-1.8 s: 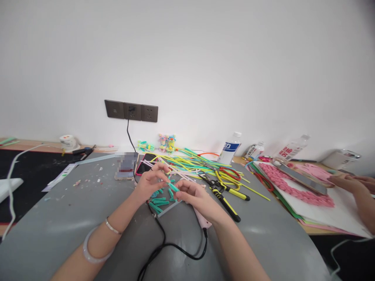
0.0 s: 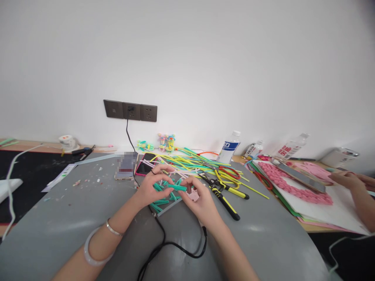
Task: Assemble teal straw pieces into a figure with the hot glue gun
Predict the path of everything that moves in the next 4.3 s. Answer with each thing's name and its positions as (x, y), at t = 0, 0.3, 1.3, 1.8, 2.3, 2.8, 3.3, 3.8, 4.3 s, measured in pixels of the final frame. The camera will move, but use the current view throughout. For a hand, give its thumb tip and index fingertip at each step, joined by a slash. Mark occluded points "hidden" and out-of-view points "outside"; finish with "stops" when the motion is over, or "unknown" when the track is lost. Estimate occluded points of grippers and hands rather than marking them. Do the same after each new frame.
teal straw assembly: (176, 187) (177, 188) (177, 188) (176, 188) (178, 187) (176, 181) (173, 175) (168, 166) (160, 163)
left hand: (172, 187)/(173, 186) (172, 187)/(172, 186) (173, 188)/(171, 187) (171, 188)/(170, 188) (171, 187)/(172, 186) (168, 180)/(168, 180) (169, 178)/(168, 177) (163, 170)/(161, 170) (160, 164)/(158, 166)
right hand: (181, 190)/(181, 189) (182, 190)/(183, 190) (180, 189)/(182, 191) (179, 189)/(180, 192) (181, 188)/(183, 190) (189, 190)/(188, 181) (195, 200)/(193, 198) (253, 190)/(246, 191) (208, 198)/(207, 199)

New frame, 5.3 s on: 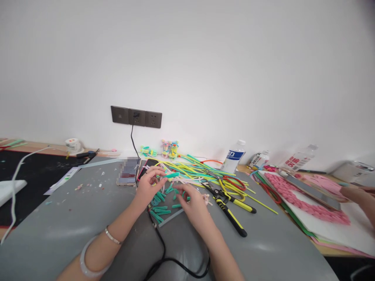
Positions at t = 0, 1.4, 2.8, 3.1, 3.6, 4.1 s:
pink hot glue gun: (206, 201) (206, 201) (206, 201) (206, 201) (199, 212) (205, 209)
teal straw assembly: (172, 176) (179, 186) (179, 184) (178, 183) (173, 178) (173, 178)
left hand: (166, 177)/(166, 178) (171, 185)/(172, 185) (170, 183)/(171, 183) (169, 181)/(170, 182) (167, 180)/(168, 179) (167, 180)/(166, 180)
right hand: (179, 195)/(173, 190) (191, 182)/(191, 179) (189, 181)/(189, 183) (188, 181)/(189, 180) (199, 220)/(205, 216) (205, 219)/(214, 221)

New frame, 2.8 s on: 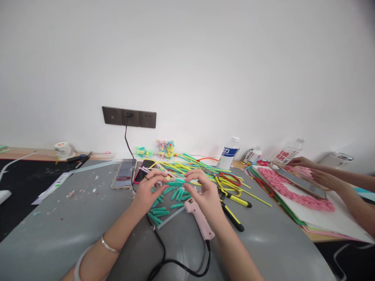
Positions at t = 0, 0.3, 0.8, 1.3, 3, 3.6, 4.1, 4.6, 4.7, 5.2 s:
pink hot glue gun: (197, 214) (197, 214) (197, 210) (203, 207) (223, 204) (251, 208) (253, 209) (232, 202) (228, 201) (206, 200)
teal straw assembly: (176, 184) (175, 183) (170, 179) (170, 179) (171, 181) (187, 159) (197, 166) (174, 179) (174, 179) (175, 183)
left hand: (167, 184)/(168, 184) (166, 182)/(167, 182) (164, 180)/(165, 179) (164, 181)/(163, 181) (165, 180)/(163, 181) (182, 159)/(179, 160) (199, 166)/(193, 166) (171, 180)/(168, 179) (170, 179)/(168, 178) (170, 185)/(169, 184)
right hand: (186, 181)/(186, 182) (186, 180)/(186, 180) (197, 219)/(204, 214) (203, 217)/(212, 218) (219, 211)/(216, 214) (242, 213)/(234, 221) (243, 214)/(233, 214) (228, 209)/(220, 220) (226, 208)/(218, 220) (207, 205)/(200, 222)

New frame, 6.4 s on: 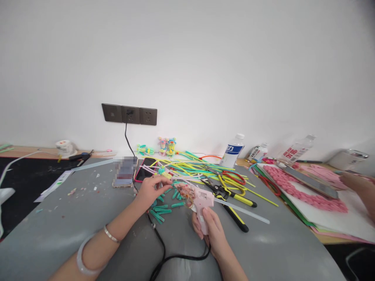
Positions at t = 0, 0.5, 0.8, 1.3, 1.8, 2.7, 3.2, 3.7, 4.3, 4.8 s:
pink hot glue gun: (201, 201) (201, 200) (202, 200) (204, 199) (205, 198) (207, 199) (209, 198) (214, 205) (200, 215) (198, 213)
left hand: (172, 184)/(171, 185) (171, 184)/(171, 185) (171, 184)/(170, 185) (171, 182)/(169, 184) (169, 182)/(168, 183) (168, 181)/(168, 181) (167, 181)/(166, 181) (166, 178)/(165, 178) (167, 179)/(166, 180) (172, 186)/(169, 186)
right hand: (202, 207)/(195, 219) (202, 206)/(194, 217) (203, 205)/(193, 215) (203, 205)/(191, 211) (204, 204)/(192, 209) (206, 204)/(194, 211) (208, 204)/(200, 215) (217, 215)/(220, 198) (202, 224)/(207, 207) (194, 203)/(198, 188)

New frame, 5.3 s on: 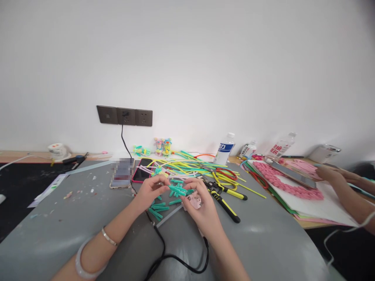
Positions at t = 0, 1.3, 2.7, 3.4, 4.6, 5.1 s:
teal straw assembly: (178, 190) (178, 192) (177, 195) (172, 194) (158, 182) (156, 179)
left hand: (170, 187)/(169, 187) (172, 190)/(170, 191) (175, 199)/(173, 193) (173, 196)/(171, 195) (161, 183)/(159, 183) (158, 181)/(157, 179)
right hand: (183, 195)/(184, 192) (185, 197)/(186, 196) (184, 198)/(185, 198) (177, 198)/(177, 199) (194, 177)/(192, 178) (179, 174)/(180, 178)

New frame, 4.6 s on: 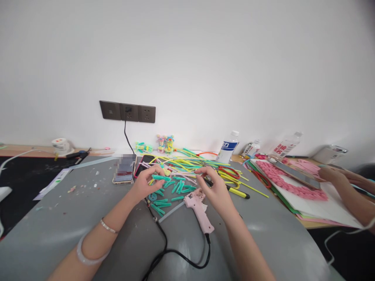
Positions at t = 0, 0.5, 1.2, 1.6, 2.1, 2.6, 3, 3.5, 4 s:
teal straw assembly: (161, 178) (159, 175) (160, 177) (160, 177) (161, 178) (169, 185) stops
short teal straw piece: (178, 198) (178, 198) (175, 199) (173, 199) (177, 178) (175, 178) (171, 178) stops
left hand: (164, 180)/(162, 179) (161, 177)/(160, 175) (162, 179)/(161, 178) (161, 179)/(162, 178) (163, 181)/(162, 179) (173, 190)/(171, 188) (174, 193)/(176, 189) stops
right hand: (198, 174)/(195, 175) (181, 171)/(182, 175) (177, 197)/(174, 201) (177, 198)/(176, 199) (181, 177)/(184, 179) (177, 179)/(181, 183) (173, 183)/(176, 186) stops

